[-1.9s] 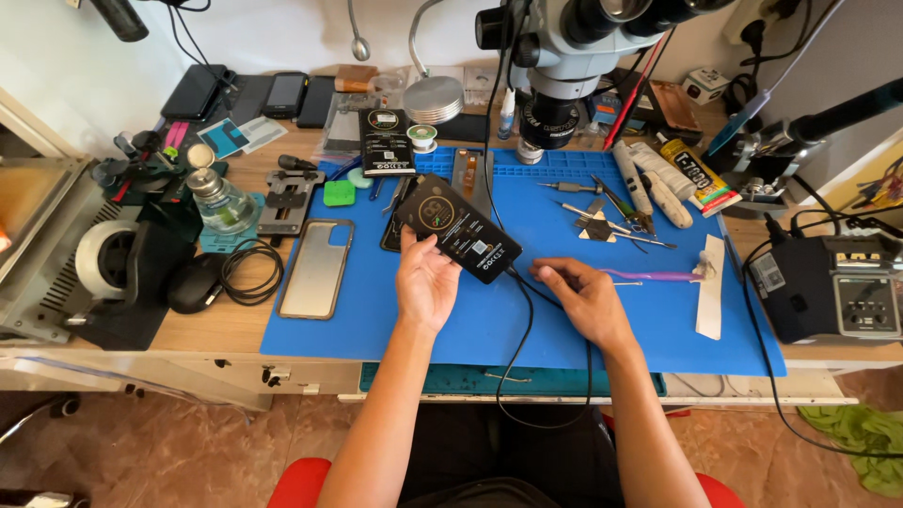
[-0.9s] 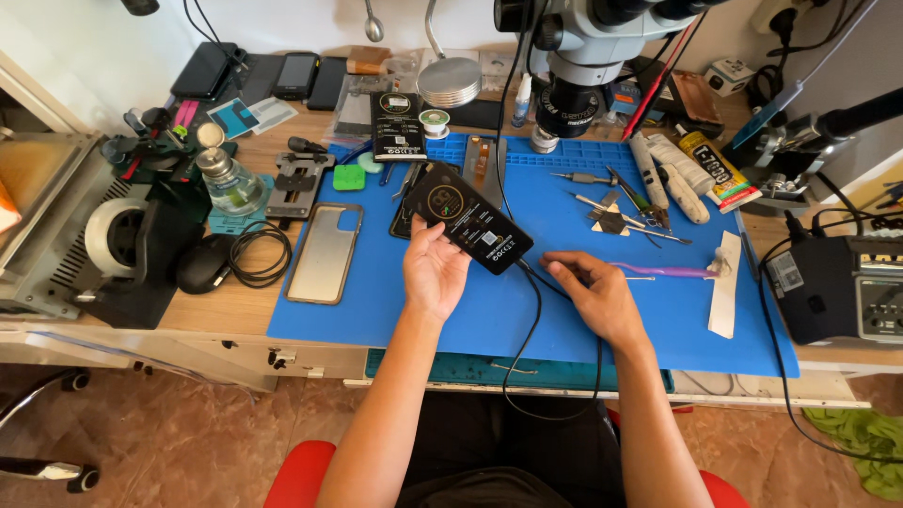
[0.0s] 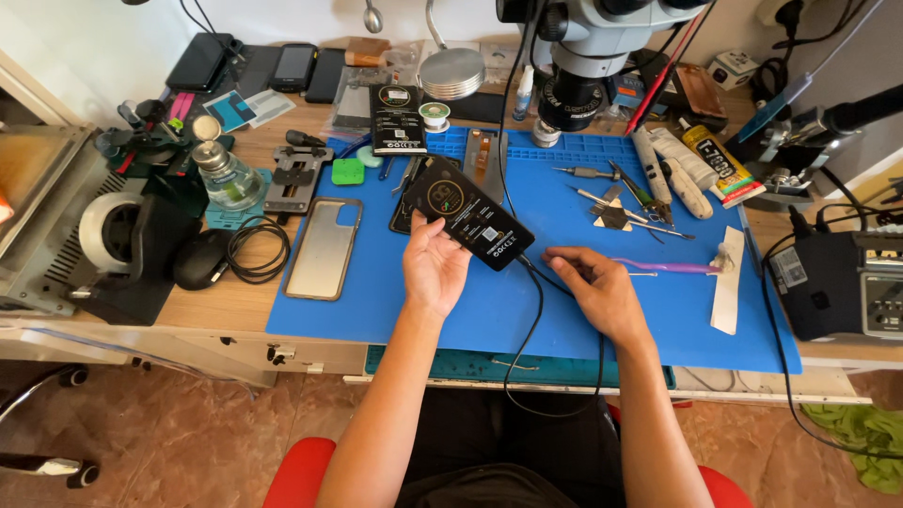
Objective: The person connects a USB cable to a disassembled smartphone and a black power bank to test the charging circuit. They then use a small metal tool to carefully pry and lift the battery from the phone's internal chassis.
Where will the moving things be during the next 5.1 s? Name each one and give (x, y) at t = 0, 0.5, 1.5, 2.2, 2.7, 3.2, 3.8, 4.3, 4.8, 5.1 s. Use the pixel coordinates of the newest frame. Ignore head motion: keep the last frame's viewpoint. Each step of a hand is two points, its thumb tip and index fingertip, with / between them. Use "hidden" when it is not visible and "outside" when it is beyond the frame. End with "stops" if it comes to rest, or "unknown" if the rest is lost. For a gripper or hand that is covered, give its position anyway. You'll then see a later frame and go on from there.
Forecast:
black USB cable: (547, 279) (547, 279) (546, 280) (547, 281) (546, 281) (547, 281) (546, 280) (541, 267) (539, 264) (535, 259)
left hand: (441, 221)/(429, 203) (441, 221)/(429, 204) (441, 222)/(427, 206) (440, 221)/(427, 206) (440, 221)/(428, 205) (439, 222)/(428, 204) (440, 222)/(428, 206) (459, 211)/(437, 193) stops
right hand: (554, 259)/(548, 249) (555, 260)/(549, 248) (555, 261)/(548, 249) (554, 261)/(547, 249) (554, 261)/(546, 249) (554, 260)/(547, 248) (554, 261)/(547, 249) (534, 266)/(532, 258) (531, 265)/(526, 256) (520, 259)/(524, 252)

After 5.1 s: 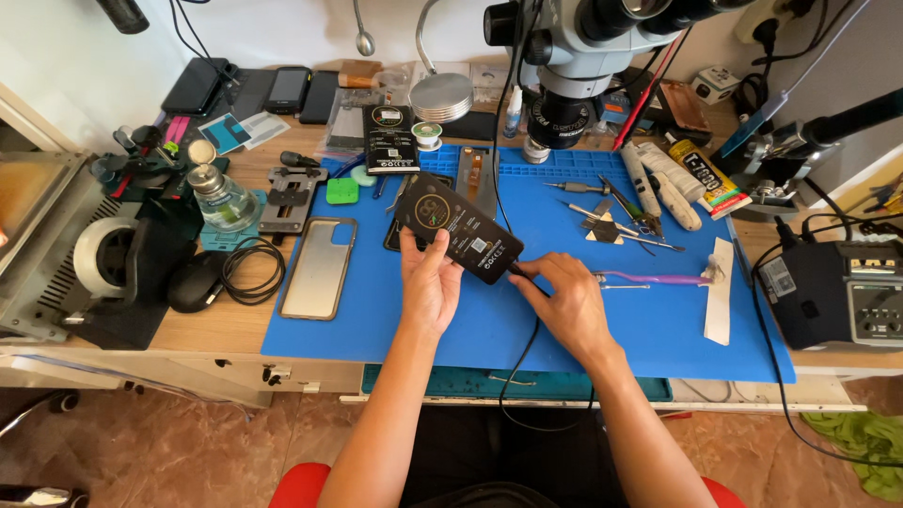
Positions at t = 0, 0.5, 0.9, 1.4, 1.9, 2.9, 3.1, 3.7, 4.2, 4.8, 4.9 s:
black USB cable: (526, 275) (524, 275) (526, 282) (531, 339) (595, 311) (538, 301) (536, 300) (539, 269) (541, 269) (534, 337) (535, 335)
left hand: (445, 227)/(423, 211) (442, 228)/(420, 212) (439, 232)/(418, 216) (458, 249)/(443, 227) (490, 258)/(497, 241) (489, 260)/(464, 200) (489, 260)/(464, 201) (482, 254)/(453, 198) (484, 253)/(456, 197) (485, 258)/(482, 222) (476, 249)/(470, 211)
right hand: (512, 275)/(516, 269) (507, 274)/(513, 267) (505, 281)/(513, 268) (489, 263)/(495, 248) (487, 267)/(494, 262) (527, 246)/(527, 239) (525, 247)/(526, 241) (526, 266)/(524, 253) (521, 268)/(524, 257) (487, 268)/(487, 246) (502, 255)/(498, 236)

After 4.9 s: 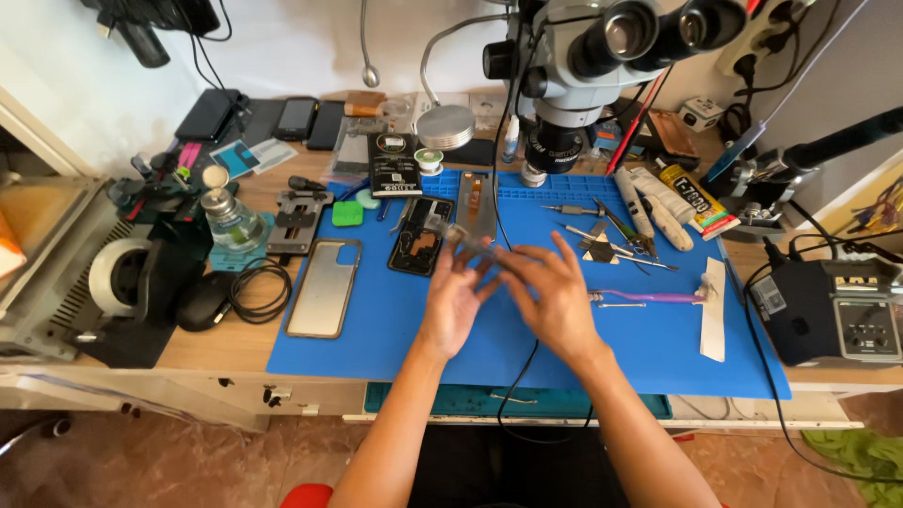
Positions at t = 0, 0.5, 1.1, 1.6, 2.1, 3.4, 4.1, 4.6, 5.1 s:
disassembled black smartphone: (473, 247) (489, 252) (495, 252) (459, 267) stops
black USB cable: (535, 350) (533, 326) (535, 326) (528, 357) (537, 290) (529, 312) stops
left hand: (477, 268)/(470, 232) (461, 250)/(463, 245) (464, 251)/(469, 241) (479, 268)/(470, 231) (471, 268)/(441, 218) (466, 269)/(444, 216) (464, 269)/(449, 225) (468, 271)/(454, 226) (471, 271)/(458, 230)
right hand: (502, 273)/(498, 255) (532, 264)/(523, 254) (535, 261)/(522, 254) (484, 300)/(487, 279) (517, 294)/(519, 278) (533, 285)/(520, 288) stops

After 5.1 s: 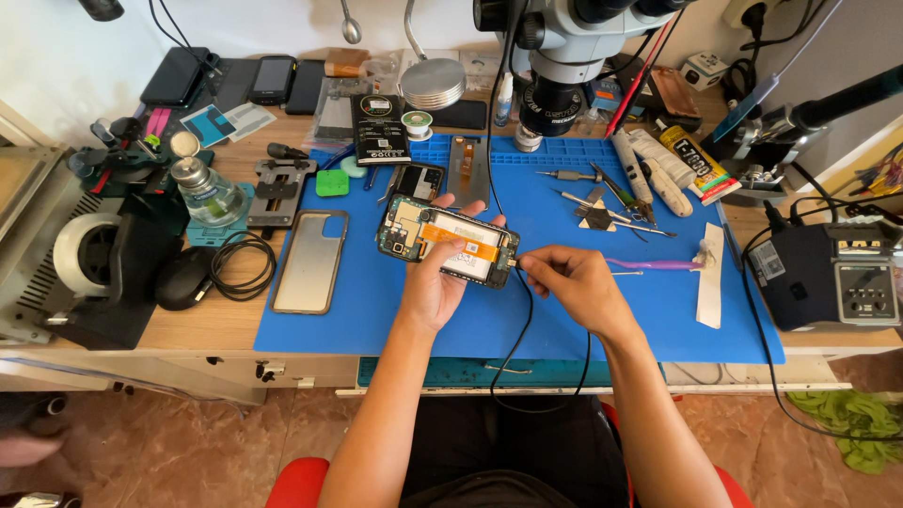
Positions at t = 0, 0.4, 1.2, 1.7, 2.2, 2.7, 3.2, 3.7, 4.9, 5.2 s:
disassembled black smartphone: (447, 241) (446, 233) (467, 221) (488, 230) (486, 227) stops
black USB cable: (526, 285) (529, 287) (514, 287) (540, 291) (547, 297) stops
left hand: (465, 243)/(449, 199) (469, 236)/(451, 196) (447, 223)/(460, 197) (453, 225)/(464, 209) (448, 222)/(456, 211) stops
right hand: (529, 262)/(520, 263) (523, 253)/(519, 252) (516, 243)/(502, 228) (528, 236)/(517, 224) (540, 235)/(524, 234) (566, 255)/(541, 253) (564, 260)/(541, 258) stops

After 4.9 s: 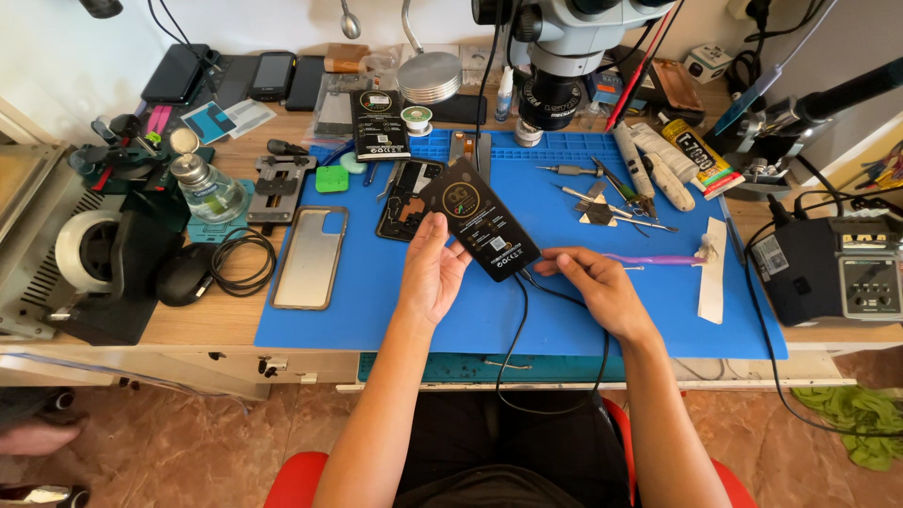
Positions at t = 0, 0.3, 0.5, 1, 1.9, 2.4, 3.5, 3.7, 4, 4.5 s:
disassembled black smartphone: (480, 220) (480, 221) (480, 221) (479, 221) (479, 221) (479, 221) (461, 211) (454, 209) (453, 212) (444, 235)
black USB cable: (547, 291) (547, 291) (547, 291) (547, 291) (547, 291) (547, 291) (531, 260) (528, 259) (527, 276) (808, 180)
left hand: (441, 214)/(449, 206) (442, 213)/(449, 206) (441, 214)/(448, 206) (439, 215)/(449, 203) (440, 212)/(448, 207) (439, 215)/(447, 208) (419, 209)/(423, 202) (411, 213)/(415, 210) (408, 214)/(413, 210) (411, 223)/(422, 211)
right hand: (561, 256)/(542, 253) (560, 258)/(541, 254) (559, 259)/(541, 253) (559, 260)/(541, 253) (558, 261)/(541, 253) (558, 262)/(540, 255) (513, 257)/(519, 249) (505, 253)/(513, 244) (516, 268)/(522, 259) (811, 121)/(789, 119)

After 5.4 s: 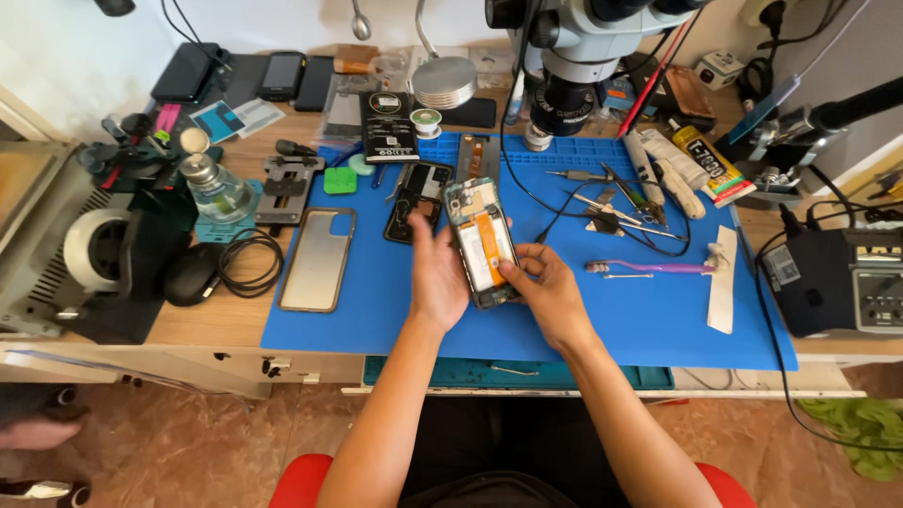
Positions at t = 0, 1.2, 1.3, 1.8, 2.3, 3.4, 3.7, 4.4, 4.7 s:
left hand: (408, 216)/(478, 206) (505, 242)/(497, 219) (505, 242)/(497, 220) (505, 244)/(499, 224) (503, 245)/(499, 222) (507, 238)/(497, 216) (503, 240)/(495, 219) stops
right hand: (503, 263)/(511, 251) (524, 227)/(521, 219) (523, 226)/(519, 217) (517, 229)/(517, 220) (484, 233)/(487, 227) (519, 205)/(517, 212) (508, 208)/(503, 217) (506, 196)/(502, 217) (503, 201)/(503, 219)

